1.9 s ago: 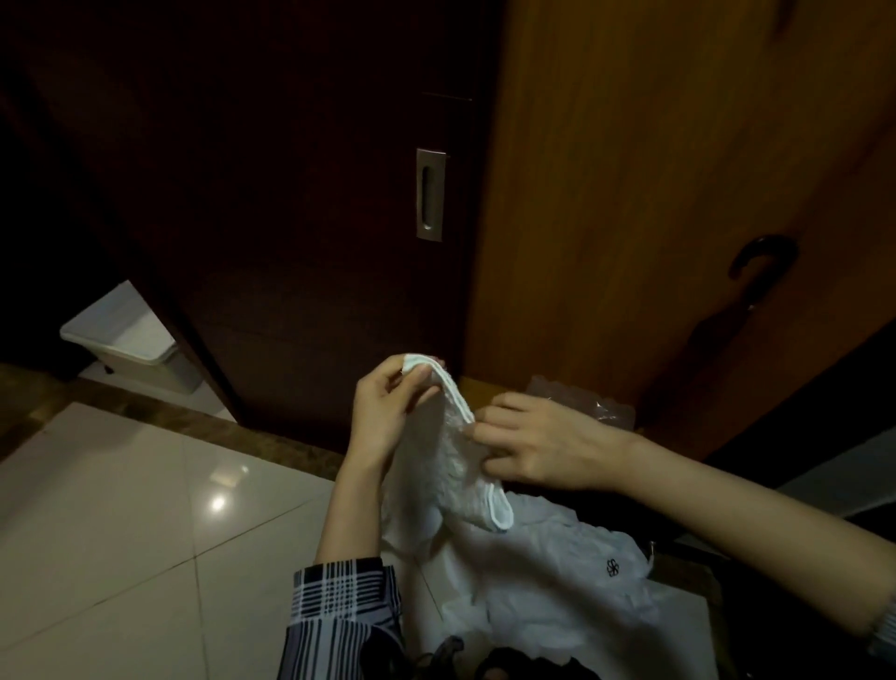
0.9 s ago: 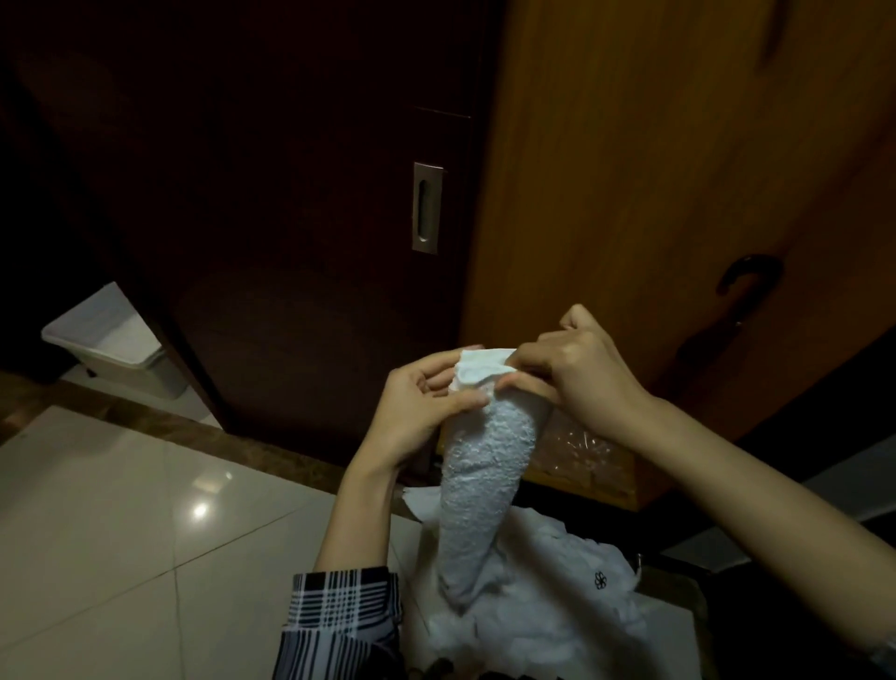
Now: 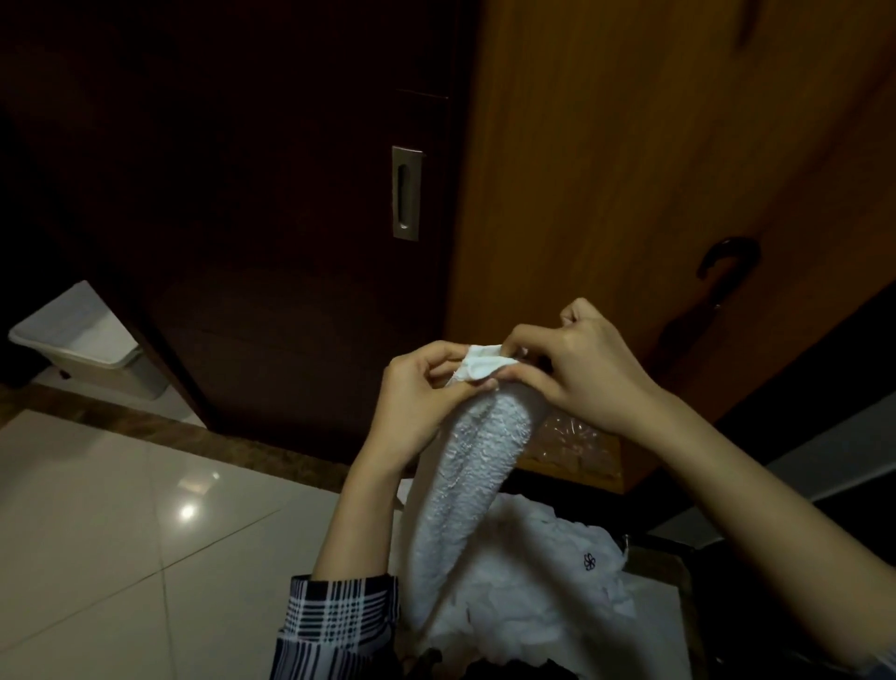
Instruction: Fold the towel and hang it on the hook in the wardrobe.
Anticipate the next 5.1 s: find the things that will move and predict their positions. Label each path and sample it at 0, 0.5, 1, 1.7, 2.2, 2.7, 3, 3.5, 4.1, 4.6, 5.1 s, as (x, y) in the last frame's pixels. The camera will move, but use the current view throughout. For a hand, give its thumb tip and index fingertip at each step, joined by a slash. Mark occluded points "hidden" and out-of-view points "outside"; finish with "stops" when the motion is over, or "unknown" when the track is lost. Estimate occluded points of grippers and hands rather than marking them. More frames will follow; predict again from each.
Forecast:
white towel with purple emblem: (469, 463) (487, 464) (485, 439) (490, 406) (473, 394) (472, 417) (465, 391) (437, 404) (480, 401) (488, 398) (462, 362)
left hand: (496, 383)/(491, 348) (506, 386)/(489, 368) (497, 370)/(485, 350) (502, 418)/(499, 384) (439, 318)/(461, 306) (463, 368)/(478, 370) (465, 368)/(479, 363) (381, 315)/(400, 314) (452, 339)/(470, 351) (463, 365)/(461, 324) (427, 335)/(466, 319)
right hand: (493, 367)/(503, 360) (510, 370)/(514, 358) (505, 389)/(502, 352) (488, 237)/(474, 245) (499, 429)/(477, 419) (485, 297)/(470, 298) (498, 240)/(469, 252) (460, 448)/(445, 437) (475, 326)/(485, 332) (504, 372)/(518, 324) (509, 325)/(504, 319)

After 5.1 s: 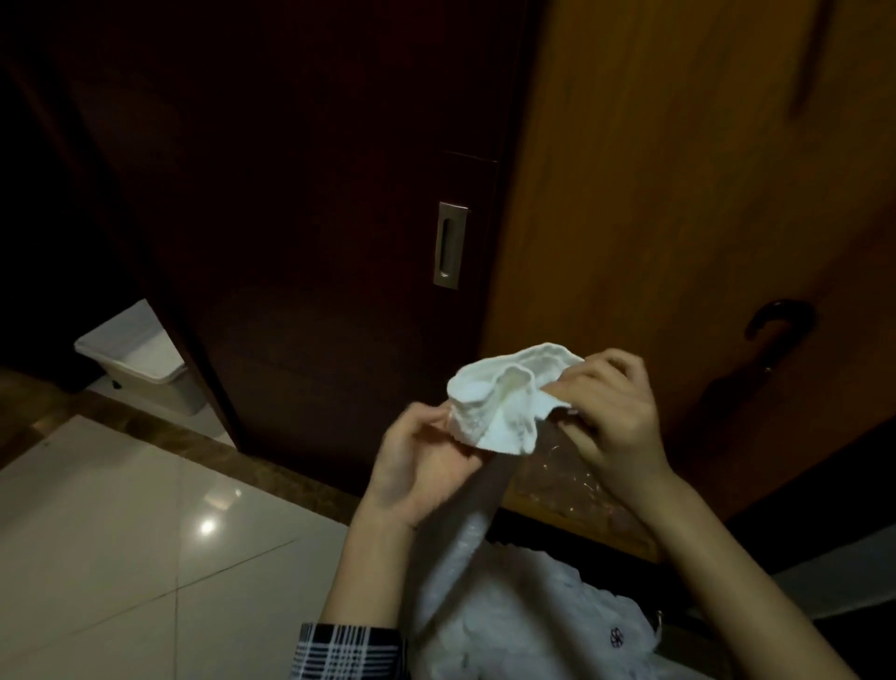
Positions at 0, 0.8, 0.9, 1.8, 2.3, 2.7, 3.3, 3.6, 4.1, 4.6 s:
white towel with purple emblem: (497, 428) (464, 478) (464, 489) (469, 487) (459, 523) (462, 548) (480, 553) (490, 518) (496, 475) (520, 478)
left hand: (464, 401)/(502, 380) (463, 444)/(437, 475) (470, 446)/(473, 453) (473, 418)/(465, 361) (468, 477)/(470, 436) (426, 461)/(411, 447) (461, 474)/(455, 482) (478, 439)/(463, 437) (475, 370)/(463, 356) (550, 312)/(554, 292)
right hand: (547, 393)/(543, 385) (479, 386)/(475, 378) (483, 393)/(473, 384) (480, 373)/(483, 369) (470, 446)/(468, 438) (491, 495)/(490, 485) (516, 504)/(512, 504) (518, 435)/(521, 446) (534, 450)/(533, 454) (571, 332)/(541, 314)

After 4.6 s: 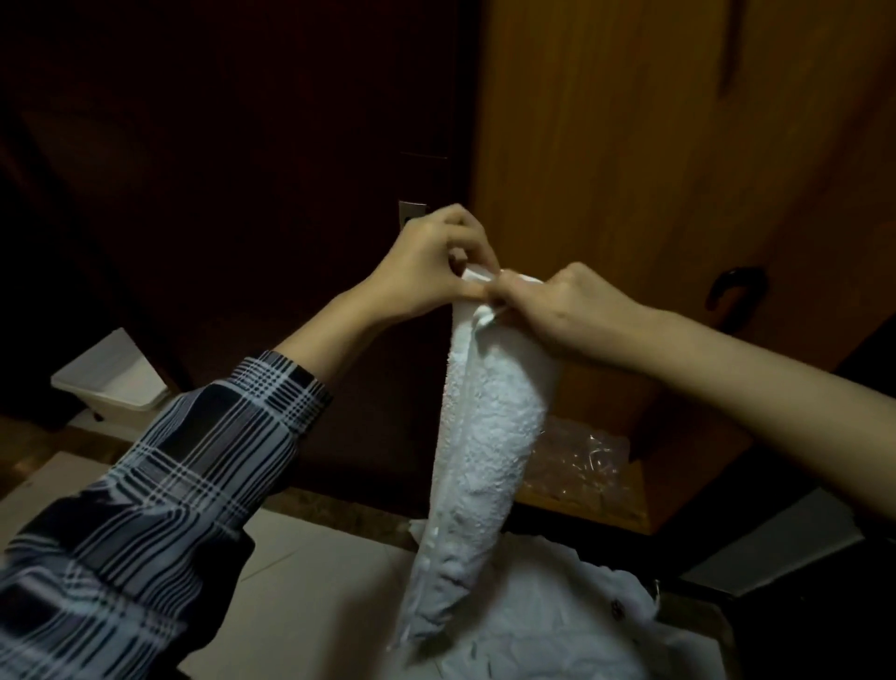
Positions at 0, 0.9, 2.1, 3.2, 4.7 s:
white towel with purple emblem: (483, 442) (517, 382) (498, 417) (484, 428) (480, 360)
left hand: (499, 289)/(499, 270) (508, 243)/(523, 196) (491, 270)/(501, 269) (506, 296)/(470, 247) (524, 317)/(523, 294)
right hand: (515, 303)/(487, 289) (511, 244)/(529, 222) (553, 295)/(531, 280) (516, 329)/(486, 297) (457, 411)/(464, 368)

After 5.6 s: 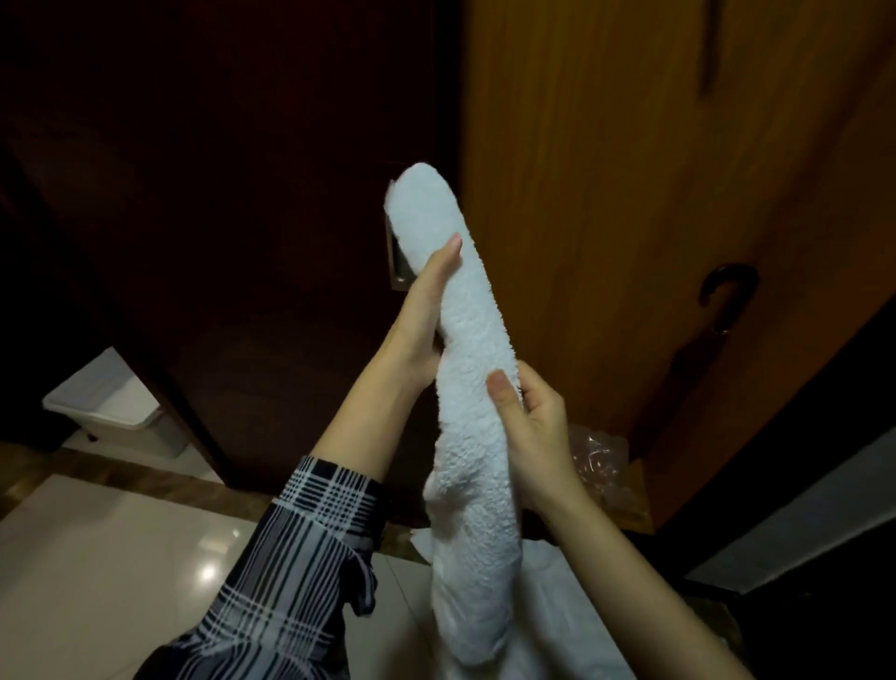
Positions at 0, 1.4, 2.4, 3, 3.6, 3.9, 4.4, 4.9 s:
white towel with purple emblem: (473, 393) (493, 396) (436, 420) (386, 449) (398, 526) (414, 476) (422, 477) (460, 463)
left hand: (474, 246)/(491, 270) (455, 312)/(509, 328) (397, 385)/(435, 365) (371, 388)/(375, 407) (439, 489)/(395, 493) (425, 523)/(419, 496) (423, 508)/(384, 433) (457, 491)/(438, 445)
right hand: (486, 374)/(471, 369) (506, 326)/(516, 355) (490, 480)/(503, 440) (469, 504)/(457, 509) (447, 563)/(425, 538) (420, 480)/(433, 461) (443, 459)/(436, 449) (488, 405)/(468, 421)

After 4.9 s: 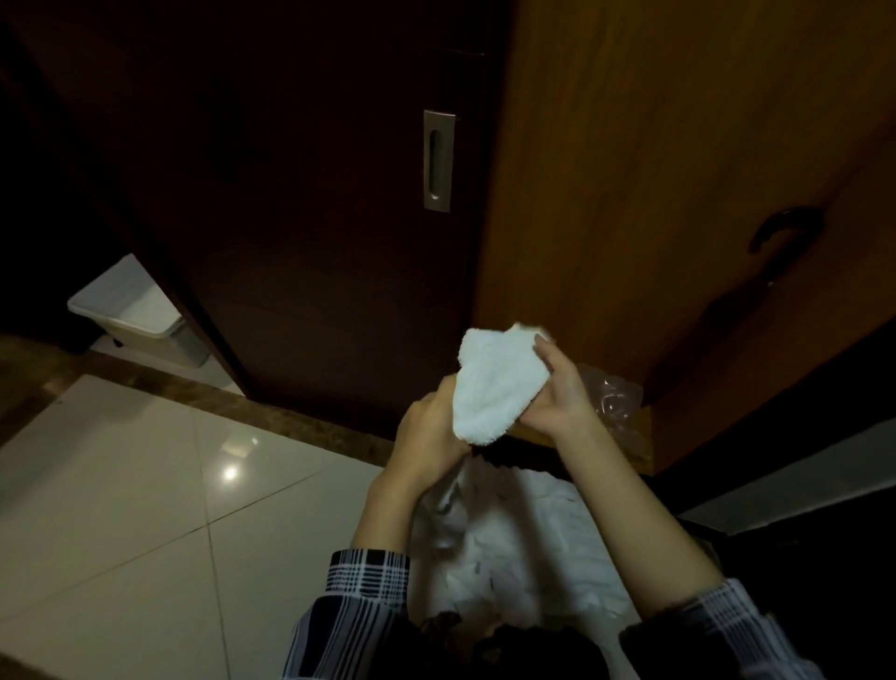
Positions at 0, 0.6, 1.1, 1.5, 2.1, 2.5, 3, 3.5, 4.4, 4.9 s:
white towel with purple emblem: (490, 393) (493, 370) (487, 374) (471, 377) (484, 403) (487, 384) (471, 383) (471, 397) (470, 309) (479, 406)
left hand: (487, 420)/(469, 373) (498, 347)/(463, 305) (463, 295)/(481, 297) (466, 299)/(480, 304) (478, 329)/(484, 305) (464, 297)/(475, 276) (445, 288)/(465, 244) (438, 275)/(397, 232) (517, 392)/(499, 347) (531, 368)/(514, 334)
right hand: (525, 337)/(499, 353) (486, 325)/(481, 263) (495, 300)/(505, 270) (479, 311)/(483, 303) (493, 272)/(506, 244) (542, 294)/(518, 271) (493, 266)/(459, 251) (496, 276)/(459, 257) (516, 110)/(466, 134) (513, 279)/(485, 294)

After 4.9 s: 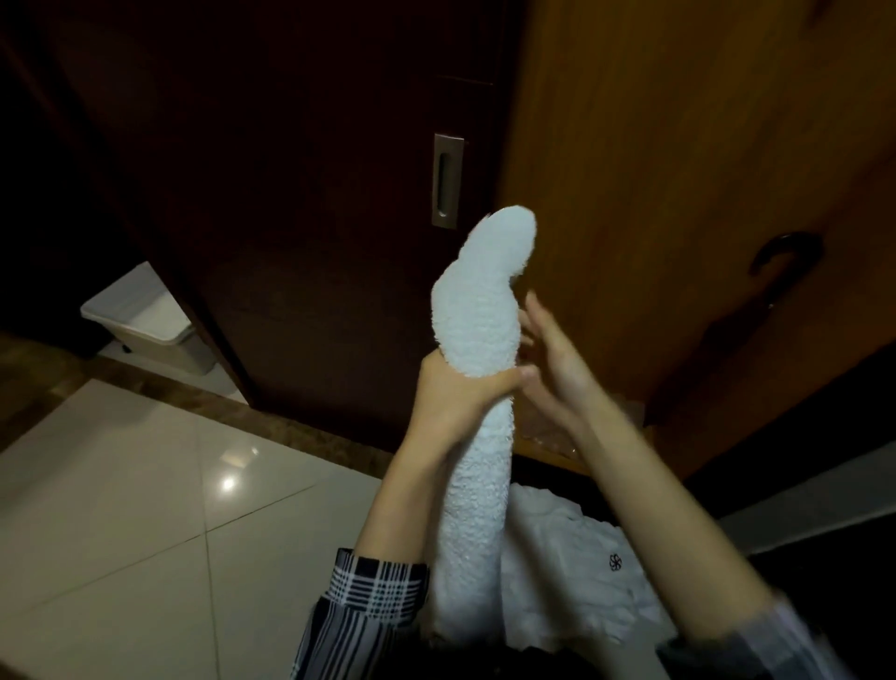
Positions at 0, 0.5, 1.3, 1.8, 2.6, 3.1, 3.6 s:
white towel with purple emblem: (480, 414) (451, 364) (461, 444) (468, 390) (427, 379) (441, 394) (437, 347)
left hand: (532, 378)/(516, 346) (490, 324)/(452, 307) (456, 334)/(454, 343) (452, 321)/(499, 337) (431, 327)/(428, 326) (432, 316)/(426, 331) (470, 315)/(457, 343)
right hand: (515, 294)/(488, 308) (453, 418)/(456, 401) (478, 346)/(455, 351) (458, 342)/(460, 349) (485, 402)/(461, 403) (436, 449)/(481, 364) (444, 442)/(501, 373)

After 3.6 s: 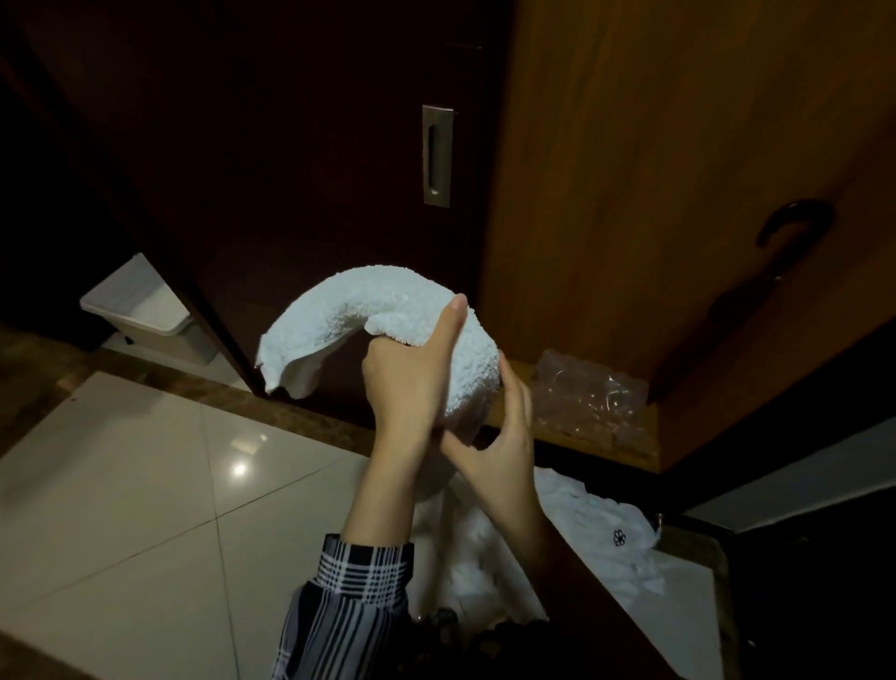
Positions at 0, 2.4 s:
white towel with purple emblem: (427, 329) (438, 381)
left hand: (459, 295)/(446, 324) (400, 302)/(408, 303)
right hand: (438, 427)/(495, 354) (426, 416)/(438, 377)

